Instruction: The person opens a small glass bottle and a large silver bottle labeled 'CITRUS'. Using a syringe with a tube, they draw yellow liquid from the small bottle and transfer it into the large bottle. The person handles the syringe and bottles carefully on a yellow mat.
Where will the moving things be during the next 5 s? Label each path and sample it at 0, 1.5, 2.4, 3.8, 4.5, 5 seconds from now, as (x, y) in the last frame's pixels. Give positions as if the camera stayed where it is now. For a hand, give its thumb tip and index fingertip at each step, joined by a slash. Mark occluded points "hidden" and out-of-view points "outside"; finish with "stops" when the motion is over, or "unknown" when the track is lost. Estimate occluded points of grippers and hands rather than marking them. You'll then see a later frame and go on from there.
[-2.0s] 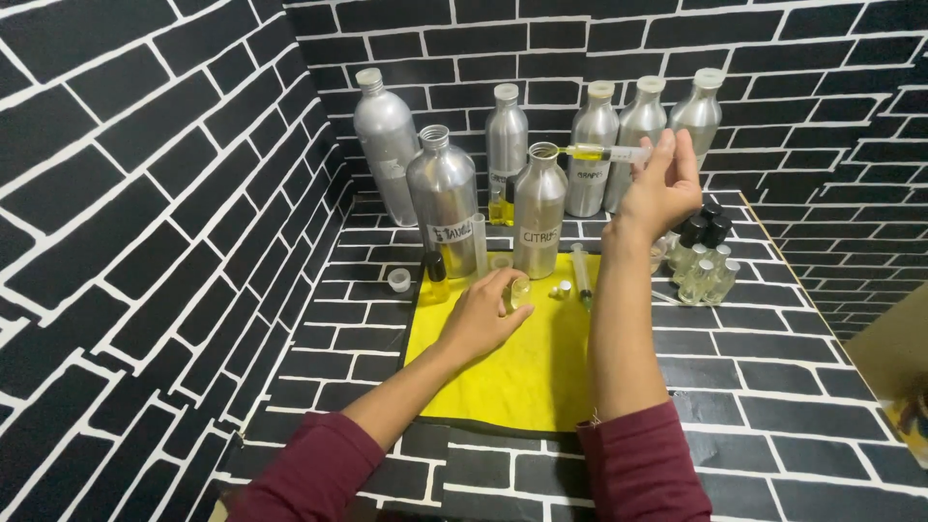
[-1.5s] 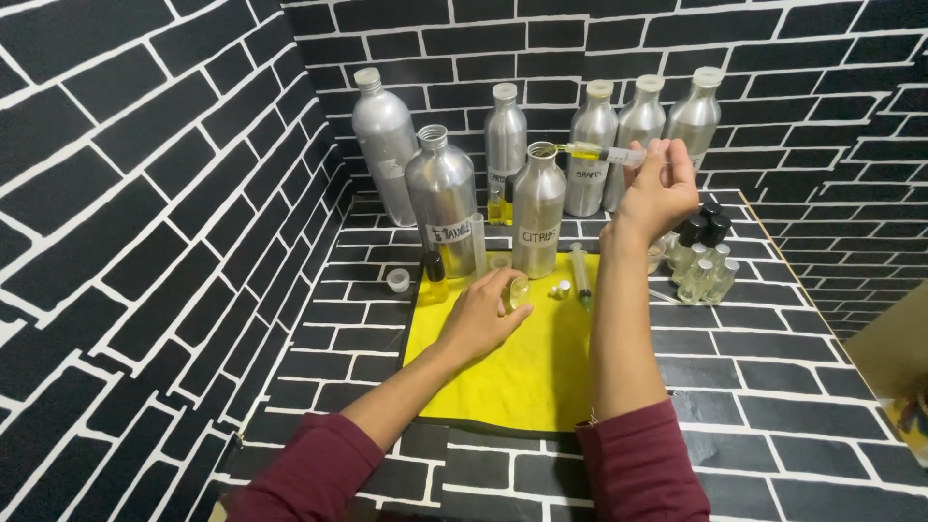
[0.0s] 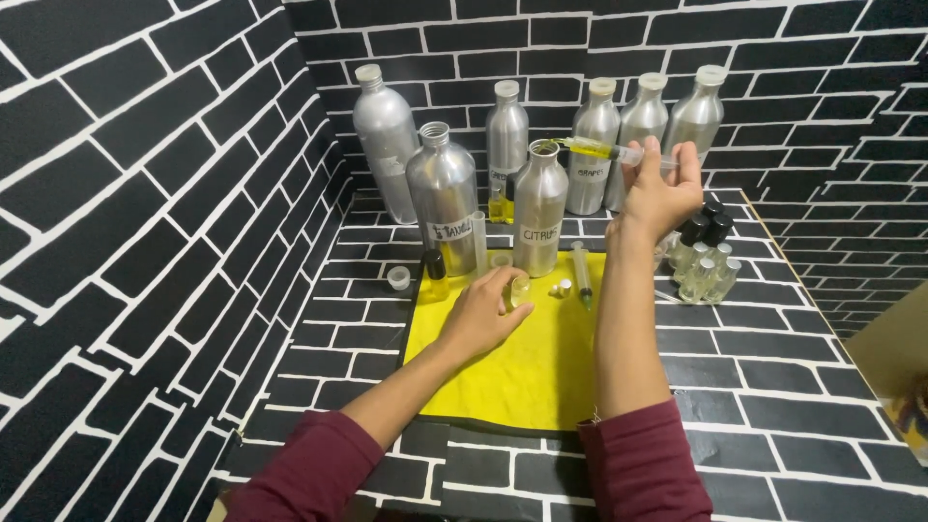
plastic syringe with flexible tube: (619, 152) (622, 153) (621, 152) (629, 152) (657, 152) (654, 152)
left hand: (529, 310)/(524, 279) (528, 309)/(525, 277) (514, 265)/(492, 224) (494, 266)/(488, 255) (493, 269)/(485, 241) (492, 267)/(487, 243)
right hand: (654, 138)/(693, 145) (657, 137)/(698, 151) (636, 143)/(701, 161) (658, 141)/(638, 162) (683, 146)/(665, 172) (679, 141)/(662, 169)

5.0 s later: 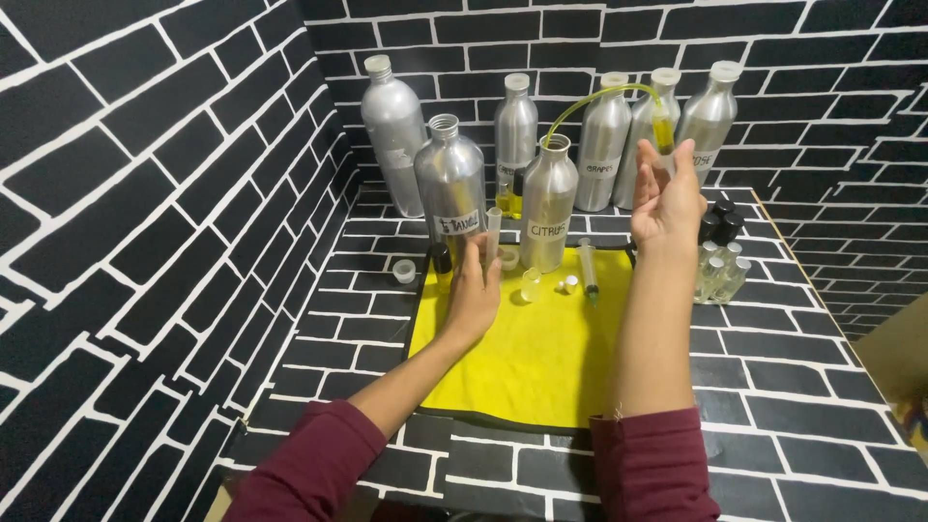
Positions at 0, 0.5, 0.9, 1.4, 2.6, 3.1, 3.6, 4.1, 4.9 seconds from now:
plastic syringe with flexible tube: (666, 148) (677, 144) (659, 144) (640, 157) (625, 153) stops
left hand: (498, 262)/(493, 237) (500, 263)/(492, 239) (500, 263)/(495, 239) (501, 261)/(497, 239) (509, 292)/(491, 247) stops
right hand: (691, 137)/(673, 165) (705, 134)/(682, 157) (689, 132)/(667, 158) (670, 139)/(670, 163) (658, 128)/(704, 132) (656, 127)/(702, 128) (659, 126)/(697, 127) (661, 127)/(694, 127) (665, 127)/(685, 126)

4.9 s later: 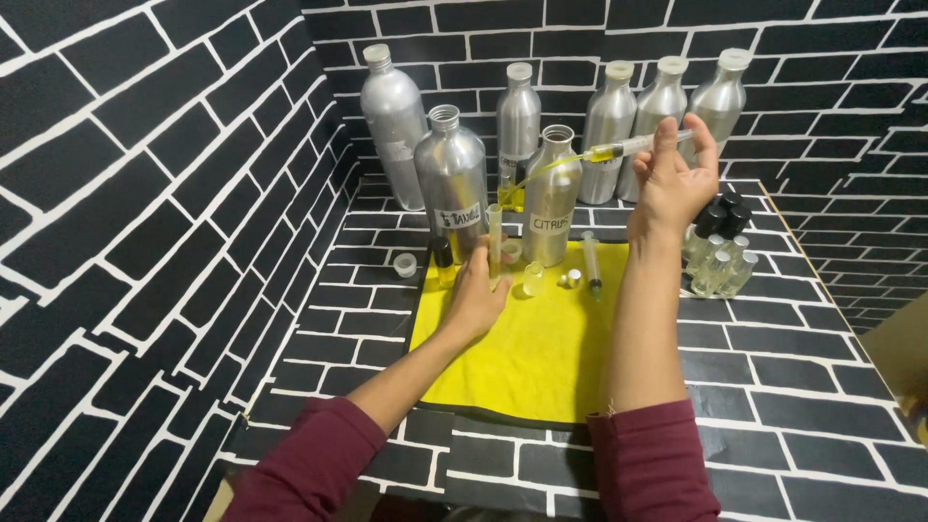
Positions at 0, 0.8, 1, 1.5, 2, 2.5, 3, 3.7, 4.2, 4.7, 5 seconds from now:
plastic syringe with flexible tube: (629, 146) (630, 147) (629, 147) (632, 145) (628, 150) (640, 152) (646, 159) (648, 175) stops
left hand: (510, 286)/(493, 242) (508, 285)/(498, 242) (508, 285)/(497, 242) (508, 284)/(492, 243) (513, 275)/(491, 241) (505, 272)/(490, 244) stops
right hand: (671, 117)/(693, 116) (675, 117)/(688, 118) (677, 116)/(689, 117) (684, 116)/(684, 121) (680, 113)/(667, 131) (707, 114)/(675, 122) (708, 131)/(690, 126) (726, 155)/(674, 145) (716, 144)/(685, 129) (720, 148)/(693, 141) (707, 148)/(685, 136)

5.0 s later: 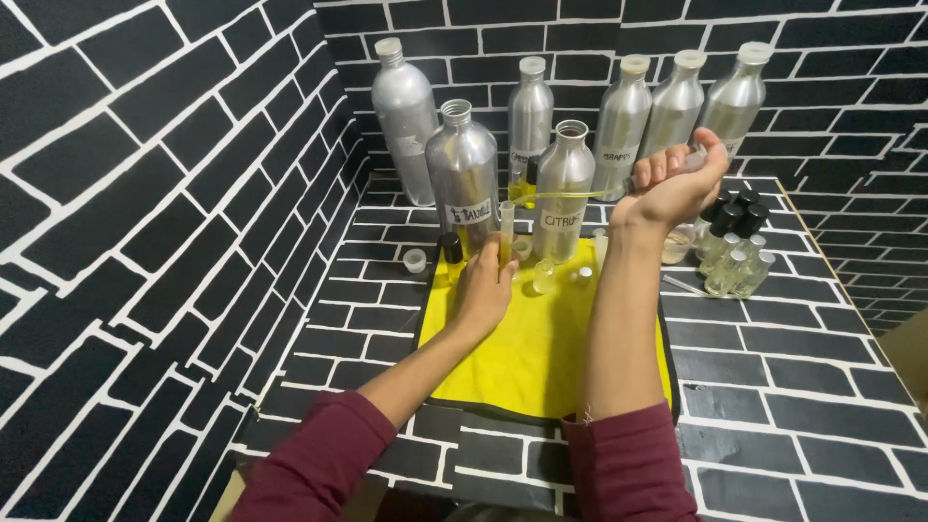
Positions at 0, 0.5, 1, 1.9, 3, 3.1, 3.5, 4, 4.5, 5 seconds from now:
plastic syringe with flexible tube: (664, 173) (665, 176) (669, 162) (675, 175) stops
right hand: (726, 144)/(703, 131) (736, 141)/(723, 119) (720, 124)/(743, 115) (742, 146)/(727, 126) (794, 171)/(727, 106) (797, 169)/(730, 98) (754, 148)/(725, 137) (753, 138)/(738, 107) (742, 147)/(722, 129) (752, 142)/(721, 122)

